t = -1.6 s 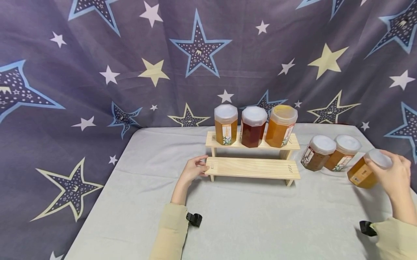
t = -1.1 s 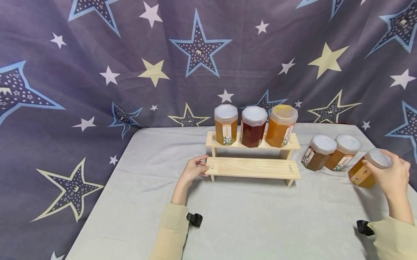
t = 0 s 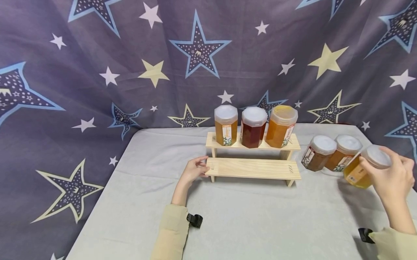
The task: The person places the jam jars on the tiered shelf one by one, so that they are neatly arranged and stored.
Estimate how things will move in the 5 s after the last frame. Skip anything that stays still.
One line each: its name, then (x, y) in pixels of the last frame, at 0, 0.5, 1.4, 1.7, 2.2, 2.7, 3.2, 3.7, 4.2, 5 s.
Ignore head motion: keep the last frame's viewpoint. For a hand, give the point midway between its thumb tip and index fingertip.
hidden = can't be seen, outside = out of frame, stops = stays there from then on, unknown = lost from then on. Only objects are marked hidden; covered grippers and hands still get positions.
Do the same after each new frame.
golden jam jar with yellow label: (366, 167) (359, 169) (317, 163) (299, 160) (273, 157) (256, 156) (244, 155) (236, 155) (232, 155) (231, 156)
right hand: (368, 154) (359, 155) (313, 152) (295, 149) (266, 147) (247, 146) (234, 147) (226, 147) stops

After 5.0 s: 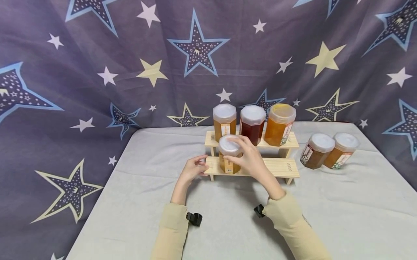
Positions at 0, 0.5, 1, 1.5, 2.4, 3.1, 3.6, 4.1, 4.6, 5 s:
right hand: (223, 148) (234, 149) (252, 149) (273, 147) (311, 140) (332, 138) (339, 139) (341, 139) (340, 139) (337, 139)

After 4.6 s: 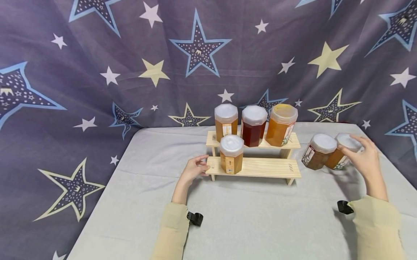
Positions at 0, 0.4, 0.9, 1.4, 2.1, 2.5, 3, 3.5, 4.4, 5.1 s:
amber jam jar with white floral label: (343, 152) (343, 152) (342, 152) (343, 152) (343, 157) (345, 159) (345, 162) (340, 163) (318, 160) (294, 157)
right hand: (342, 140) (340, 140) (339, 142) (339, 142) (343, 145) (345, 147) (343, 150) (338, 152) (315, 149) (289, 148)

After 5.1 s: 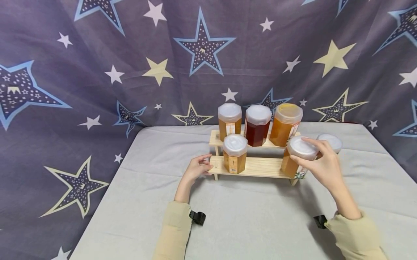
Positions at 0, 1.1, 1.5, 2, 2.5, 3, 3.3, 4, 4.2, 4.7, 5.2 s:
amber jam jar with white floral label: (298, 157) (270, 156) (265, 156) (261, 156) stops
right hand: (293, 148) (264, 148) (258, 148) (254, 148) (256, 148) (260, 149) (269, 148) (291, 146) (297, 144) (308, 143) (314, 142)

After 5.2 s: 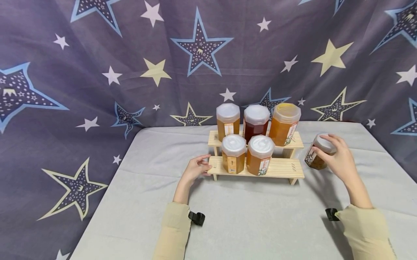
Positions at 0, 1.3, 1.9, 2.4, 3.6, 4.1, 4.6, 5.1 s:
dark brown jam jar: (321, 152) (321, 151) (321, 151) (322, 152) (325, 155) (320, 156) (308, 157) (295, 158)
right hand: (313, 142) (320, 141) (318, 142) (320, 143) (323, 145) (317, 146) (305, 148) (291, 150)

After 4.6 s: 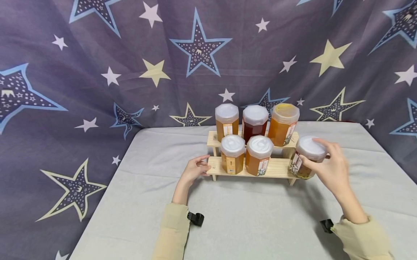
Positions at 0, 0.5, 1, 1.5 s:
dark brown jam jar: (306, 157) (294, 158) (287, 157) (285, 158)
right hand: (303, 149) (290, 150) (284, 150) (281, 151)

